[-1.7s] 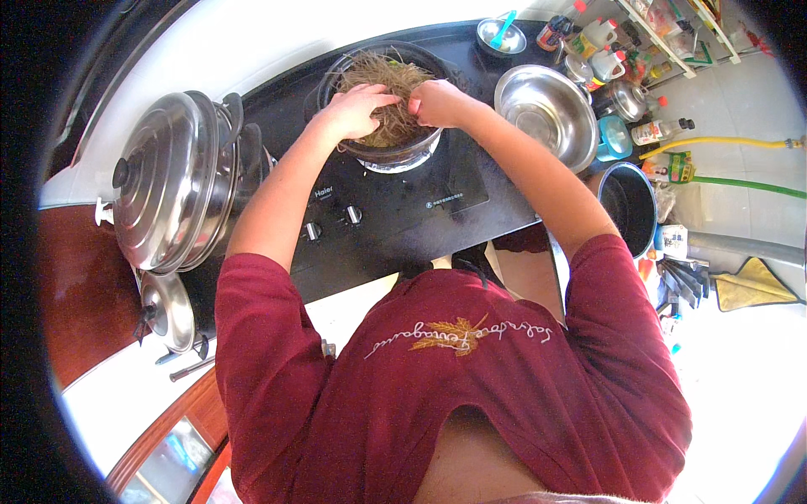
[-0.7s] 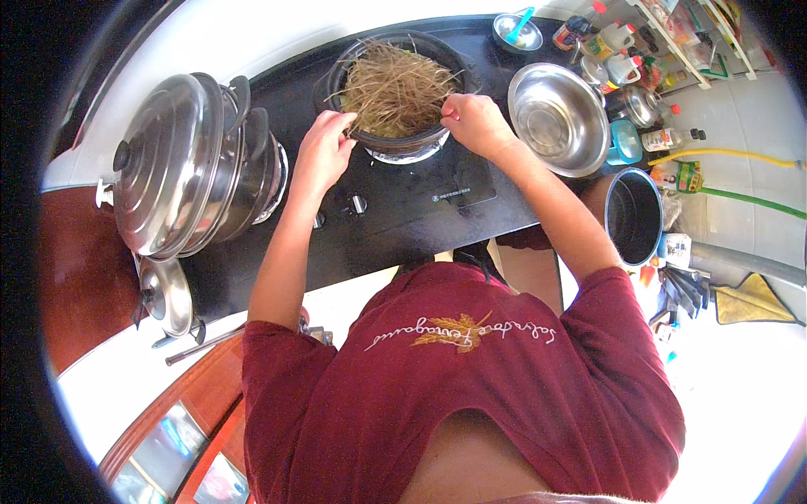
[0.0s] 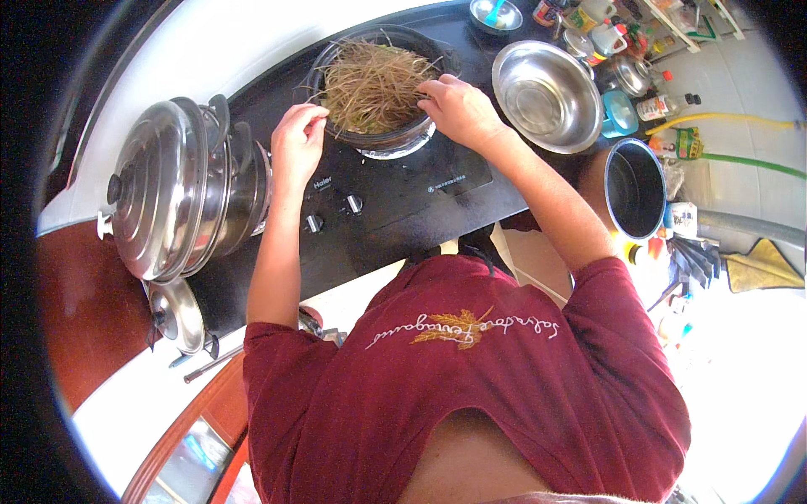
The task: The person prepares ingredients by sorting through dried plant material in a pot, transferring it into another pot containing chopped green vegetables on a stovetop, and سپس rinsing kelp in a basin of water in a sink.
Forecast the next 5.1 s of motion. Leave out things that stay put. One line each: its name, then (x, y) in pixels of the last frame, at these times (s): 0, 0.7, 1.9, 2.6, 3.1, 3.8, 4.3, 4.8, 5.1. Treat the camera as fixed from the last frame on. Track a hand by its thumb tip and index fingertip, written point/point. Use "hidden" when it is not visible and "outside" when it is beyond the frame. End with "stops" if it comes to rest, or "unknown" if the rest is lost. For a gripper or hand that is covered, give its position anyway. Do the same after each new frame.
left hand: (324, 118)/(326, 110) (363, 146)/(369, 143) (628, 375)/(625, 374) (647, 392)/(643, 391) (622, 445)/(618, 444) (611, 488)/(608, 487) (603, 489)/(601, 489) (607, 483)/(604, 483) (609, 475)/(608, 467)
right hand: (423, 104)/(426, 94) (440, 104)/(419, 90) (627, 401)/(625, 396) (620, 430)/(620, 429) (601, 472)/(601, 472) outside outside (595, 494)/(595, 492) (599, 480)/(597, 476)

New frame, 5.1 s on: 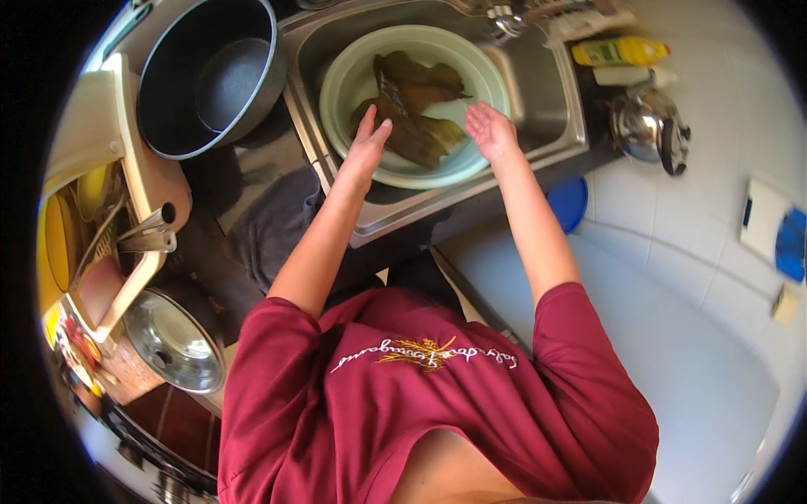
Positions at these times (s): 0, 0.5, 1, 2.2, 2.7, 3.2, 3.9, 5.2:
olive-brown kelp sheet: (410, 107) (402, 110) (452, 95) (407, 107) (395, 99) (392, 101) (401, 112) (387, 102)
left hand: (389, 117)/(374, 107) (391, 124)/(388, 125) (443, 122)/(467, 143) (406, 128)/(388, 143) (399, 111)/(393, 117) (405, 117)/(401, 121) (392, 121)/(406, 124) (400, 125)/(414, 118)
right hand: (485, 103)/(478, 103) (434, 98)/(445, 96) (499, 76)/(495, 66) (460, 123)/(467, 121) (415, 101)/(444, 84) (419, 111)/(423, 116) (443, 98)/(449, 108) (429, 135)/(432, 134)

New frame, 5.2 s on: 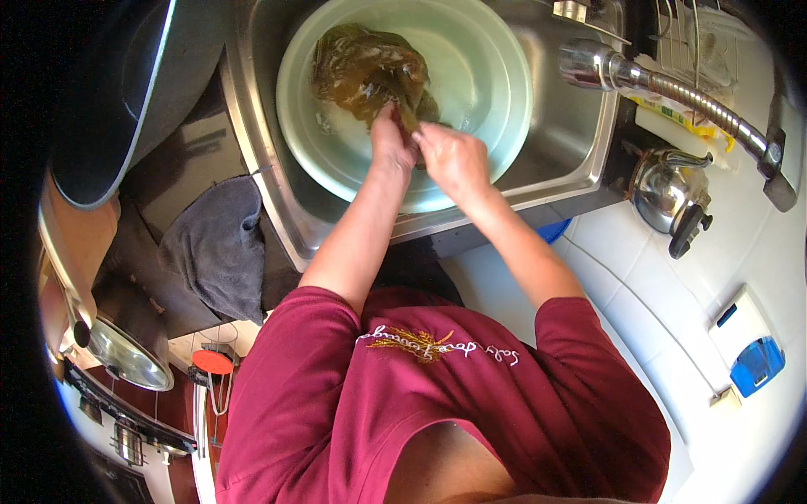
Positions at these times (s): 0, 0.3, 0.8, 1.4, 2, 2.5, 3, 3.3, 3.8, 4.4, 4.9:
olive-brown kelp sheet: (375, 76) (382, 99) (376, 103) (372, 80) (373, 80) (363, 79) (378, 78) (385, 94) (373, 70) (377, 70) (374, 76)
left hand: (386, 104)/(405, 99) (391, 96)/(408, 83) (380, 109)/(398, 80) (406, 66)/(405, 18) (383, 85)/(393, 68) (342, 49)/(384, 29) (386, 84)/(399, 69) (377, 71)/(405, 53) (363, 74)/(389, 65) (377, 84)/(389, 80) (370, 83)/(384, 78)
right hand: (418, 138)/(422, 135) (401, 149)/(392, 129) (396, 99)/(405, 70) (447, 55)/(452, 48) (413, 66)/(418, 59) (475, 64)/(458, 59) (416, 73)/(424, 67) (435, 55)/(433, 57) (408, 102)/(396, 84) (382, 127)/(401, 85) (374, 132)/(367, 108)

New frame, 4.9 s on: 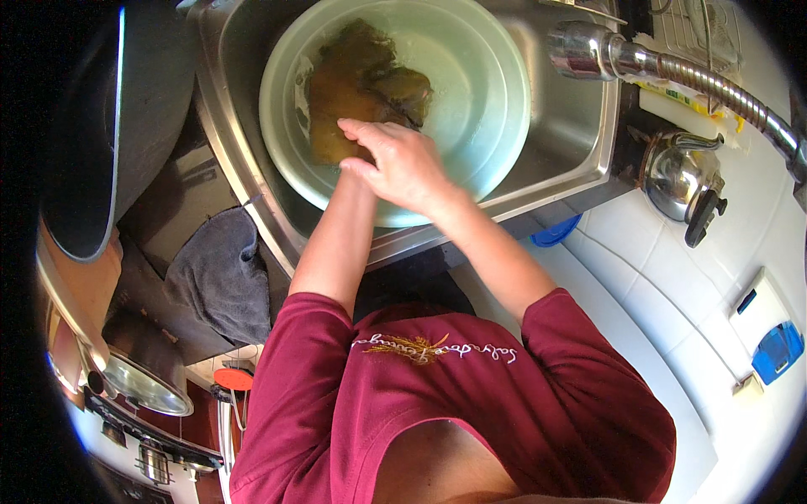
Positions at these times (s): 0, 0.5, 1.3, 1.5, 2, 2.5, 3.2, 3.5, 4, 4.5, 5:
olive-brown kelp sheet: (359, 88) (360, 93) (375, 74) (379, 74) (376, 62) (369, 72) (375, 65) (368, 81) (366, 74) stops
left hand: (358, 95)/(372, 88) (353, 78)/(372, 66) (357, 80)/(381, 68) (353, 67)/(379, 58) (376, 87)/(401, 72) (349, 92)/(370, 72) (378, 71)/(393, 64) (364, 78)/(379, 71) (377, 84)/(398, 75) (381, 91)/(401, 86) (361, 106)/(377, 97)
right hand: (364, 147)/(355, 123) (466, 74)/(433, 71) (389, 109)/(398, 92) (479, 71)/(465, 72) (391, 73)/(403, 54) (468, 50)/(438, 50) (397, 79)/(410, 61) (412, 83)/(407, 87) (381, 77)/(384, 62) (396, 115)/(392, 91) (362, 125)/(376, 97)

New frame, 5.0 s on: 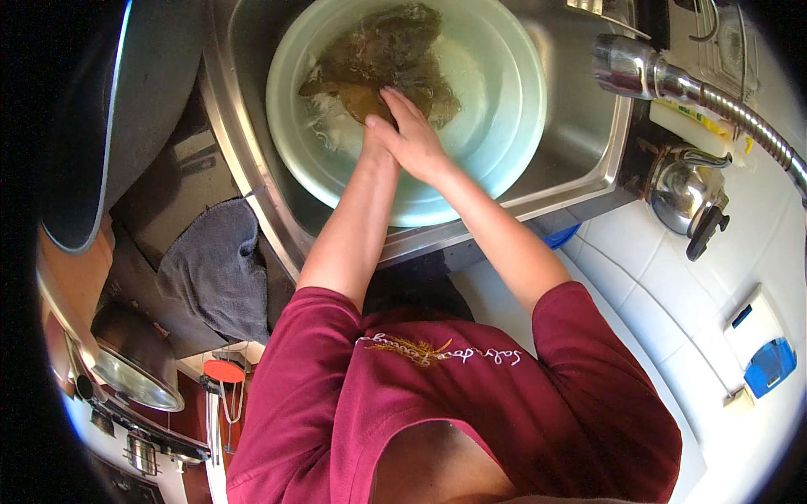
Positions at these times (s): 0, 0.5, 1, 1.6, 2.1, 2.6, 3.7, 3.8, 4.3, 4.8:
olive-brown kelp sheet: (381, 66) (391, 80) (403, 89) (410, 79) (406, 60) (409, 91) (383, 88) (375, 89) (384, 69) (402, 76)
left hand: (370, 100)/(386, 92) (390, 85)/(401, 77) (390, 78)/(411, 63) (385, 88)/(407, 74) (405, 86)/(418, 83) (417, 83)/(435, 71) (365, 64)/(384, 51) (366, 66)/(383, 54) (383, 88)/(404, 77) (414, 98)/(423, 93)
right hand: (372, 119)/(387, 91) (435, 136)/(438, 126) (417, 63)/(437, 45) (385, 90)/(401, 70) (394, 101)/(403, 84) (418, 71)/(428, 40) (486, 61)/(470, 58) (494, 61)/(472, 56) (397, 89)/(412, 65) (388, 133)/(417, 89)

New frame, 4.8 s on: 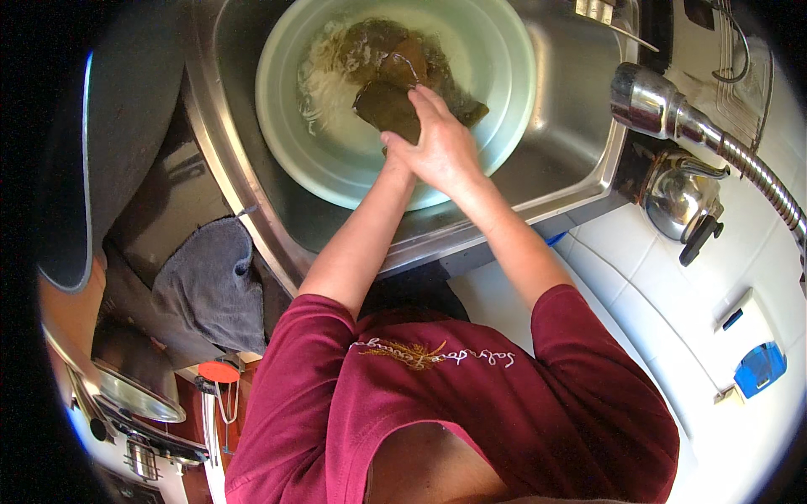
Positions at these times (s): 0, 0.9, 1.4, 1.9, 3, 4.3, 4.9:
olive-brown kelp sheet: (397, 78) (402, 98) (427, 106) (406, 102) (398, 81) (411, 75) (400, 121)
left hand: (409, 101)/(418, 95) (395, 79)/(413, 65) (397, 104)/(415, 76) (385, 91)/(409, 72) (389, 60)/(405, 51) (417, 100)/(410, 88) (397, 99)/(411, 83)
right hand: (383, 139)/(413, 94) (420, 174)/(415, 142) (399, 99)/(413, 66) (411, 95)/(431, 69) (419, 66)/(427, 51) (425, 121)/(425, 99) (424, 132)/(416, 103)

